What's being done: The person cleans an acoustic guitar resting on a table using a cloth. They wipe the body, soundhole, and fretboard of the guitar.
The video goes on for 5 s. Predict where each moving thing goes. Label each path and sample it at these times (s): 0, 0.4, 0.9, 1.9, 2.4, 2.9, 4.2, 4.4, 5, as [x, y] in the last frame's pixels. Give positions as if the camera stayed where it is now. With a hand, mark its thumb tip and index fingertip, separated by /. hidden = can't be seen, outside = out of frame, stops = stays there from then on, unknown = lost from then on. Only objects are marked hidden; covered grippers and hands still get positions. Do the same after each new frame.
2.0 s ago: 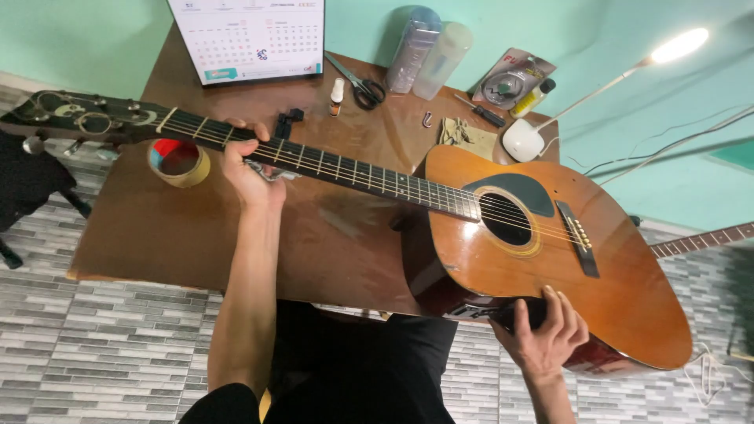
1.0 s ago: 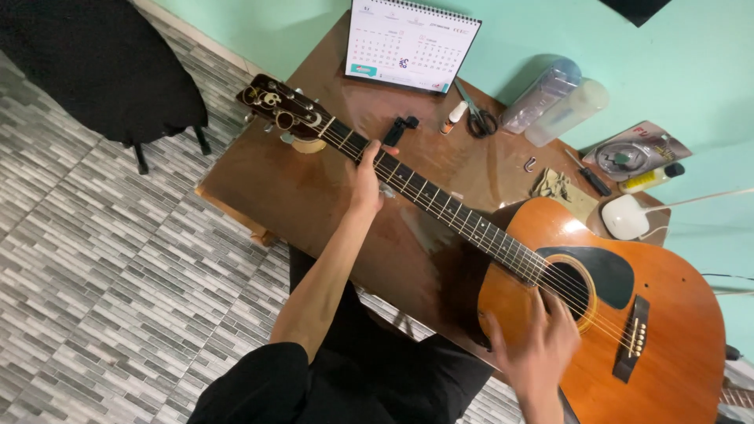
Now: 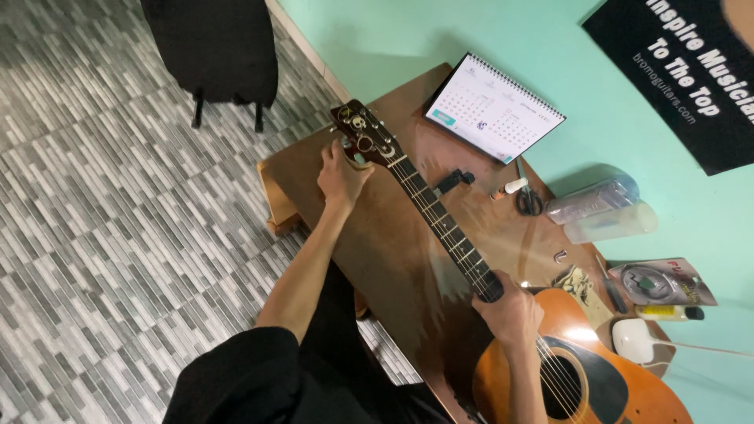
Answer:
light grey cleaning cloth: hidden hidden hidden outside outside outside [592, 406] [574, 382] [612, 386]
left hand: [374, 168]/[338, 142] [370, 166]/[331, 146] [367, 181]/[325, 156] outside/[497, 412] outside [514, 412]/[520, 404] [496, 411]/[504, 394] stops
right hand: [477, 299]/[493, 275] [474, 300]/[490, 274] [462, 302]/[509, 262] outside outside outside [603, 414]/[593, 407] [592, 398]/[582, 382] [595, 404]/[602, 397]

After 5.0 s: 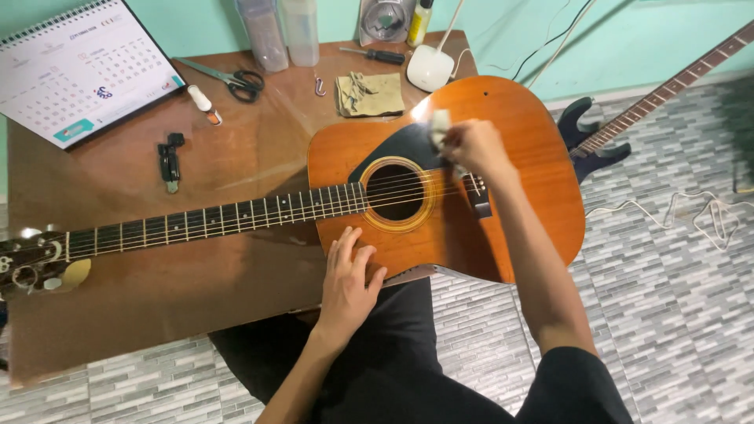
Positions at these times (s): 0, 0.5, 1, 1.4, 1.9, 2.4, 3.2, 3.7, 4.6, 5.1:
light grey cleaning cloth: [441, 130] [412, 140] [411, 121] [353, 156] [355, 146] [347, 143] [300, 166] [438, 115] [419, 111] [434, 106]
left hand: [384, 268]/[373, 253] [384, 269]/[374, 254] [383, 271]/[373, 254] [382, 271]/[371, 253] [383, 269]/[372, 252] [383, 270]/[373, 252] [370, 279]/[368, 260] [375, 280]/[368, 255] [370, 281]/[366, 257] [369, 282]/[365, 259]
right hand: [446, 154]/[445, 144] [409, 166]/[406, 159] [408, 136]/[405, 133] [357, 167]/[354, 164] [363, 158]/[356, 155] [350, 152]/[340, 147] [306, 167]/[300, 168] [448, 115]/[443, 110] [429, 125]/[412, 125] [439, 112]/[439, 103]

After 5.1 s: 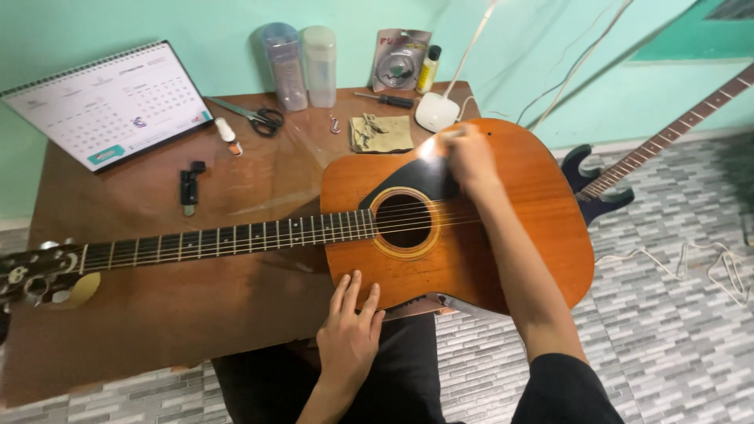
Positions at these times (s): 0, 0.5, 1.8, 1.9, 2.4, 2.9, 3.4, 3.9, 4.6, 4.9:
light grey cleaning cloth: [444, 143] [366, 174] [447, 189] [452, 174] [490, 199] [486, 173] [421, 266] [371, 240] [353, 270] [439, 265]
left hand: [379, 310]/[376, 286] [380, 311]/[368, 297] [374, 314]/[368, 294] [374, 313]/[369, 294] [373, 312]/[368, 295] [375, 314]/[368, 297] [353, 312]/[327, 283] [361, 314]/[327, 277] [351, 316]/[334, 275] [359, 318]/[330, 275]
right hand: [450, 148]/[450, 141] [367, 168]/[360, 163] [448, 191]/[449, 189] [451, 166]/[449, 166] [494, 198]/[491, 202] [490, 180]/[484, 177] [412, 280]/[411, 272] [362, 252]/[368, 252] [354, 292]/[353, 282] [428, 266]/[431, 264]

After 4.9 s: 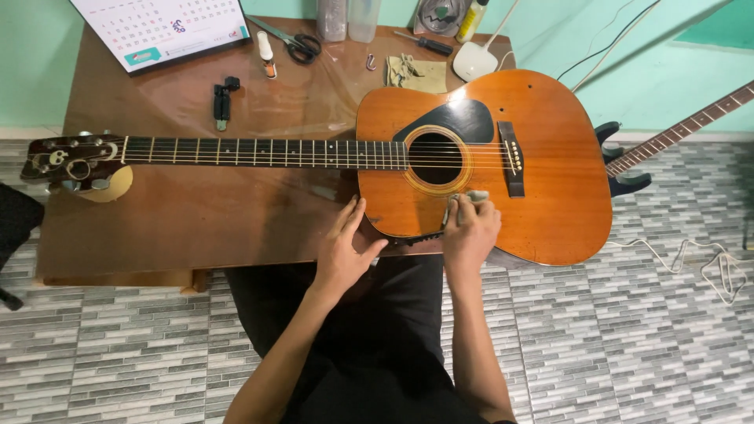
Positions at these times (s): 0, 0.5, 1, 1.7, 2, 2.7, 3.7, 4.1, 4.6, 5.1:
light grey cleaning cloth: [467, 203] [474, 218] [498, 202] [376, 179] [348, 181] [355, 197] [404, 159] [517, 214] [500, 191] [492, 179]
left hand: [384, 241]/[363, 196] [391, 239]/[354, 190] [401, 241]/[356, 192] [379, 237]/[359, 211] [345, 201]/[338, 177] [354, 210]/[353, 200] [360, 228]/[350, 209] [390, 232]/[374, 207] [396, 231]/[385, 215] [397, 231]/[384, 216]
right hand: [456, 203]/[459, 201] [472, 227]/[478, 218] [496, 218]/[503, 206] [379, 188]/[376, 185] [357, 188]/[351, 176] [402, 221]/[397, 209] [400, 181]/[405, 174] [507, 229]/[511, 231] [494, 209]/[488, 204] [490, 208]/[488, 185]

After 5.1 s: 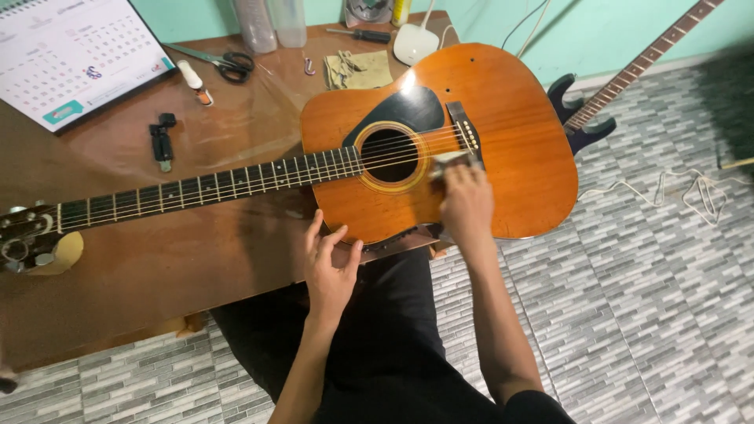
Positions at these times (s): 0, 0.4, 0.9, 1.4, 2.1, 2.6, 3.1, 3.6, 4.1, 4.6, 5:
light grey cleaning cloth: [450, 164] [452, 161] [427, 162] [483, 193] [467, 90] [505, 174] [479, 127] [502, 52] [468, 45] [388, 84] [314, 105]
right hand: [454, 193]/[447, 171] [456, 191]/[450, 168] [432, 192]/[420, 168] [464, 205]/[476, 208] [462, 105]/[459, 90] [500, 185]/[495, 172] [476, 154]/[476, 144] [490, 84]/[491, 77] [474, 60]/[469, 65] [395, 93]/[392, 90] [318, 133]/[312, 126]

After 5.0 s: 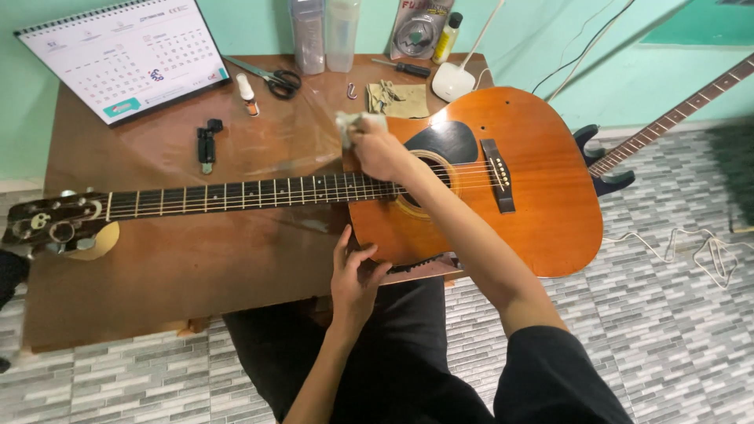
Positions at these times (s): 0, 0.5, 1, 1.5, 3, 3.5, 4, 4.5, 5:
light grey cleaning cloth: [356, 125] [418, 104] [542, 96] [532, 184] [513, 170] [524, 167] [514, 216] [360, 213] [367, 206]
left hand: [389, 262]/[374, 245] [391, 260]/[376, 246] [389, 257]/[376, 244] [389, 260]/[374, 242] [389, 261]/[373, 244] [389, 261]/[375, 244] [386, 268]/[373, 253] [359, 258]/[346, 236] [382, 263]/[356, 229]
right hand: [356, 150]/[351, 144] [416, 116]/[416, 111] [545, 107]/[549, 108] [523, 206]/[524, 203] [513, 181]/[507, 167] [528, 175]/[521, 161] [519, 241]/[509, 208] [364, 230]/[352, 216] [379, 215]/[370, 204]

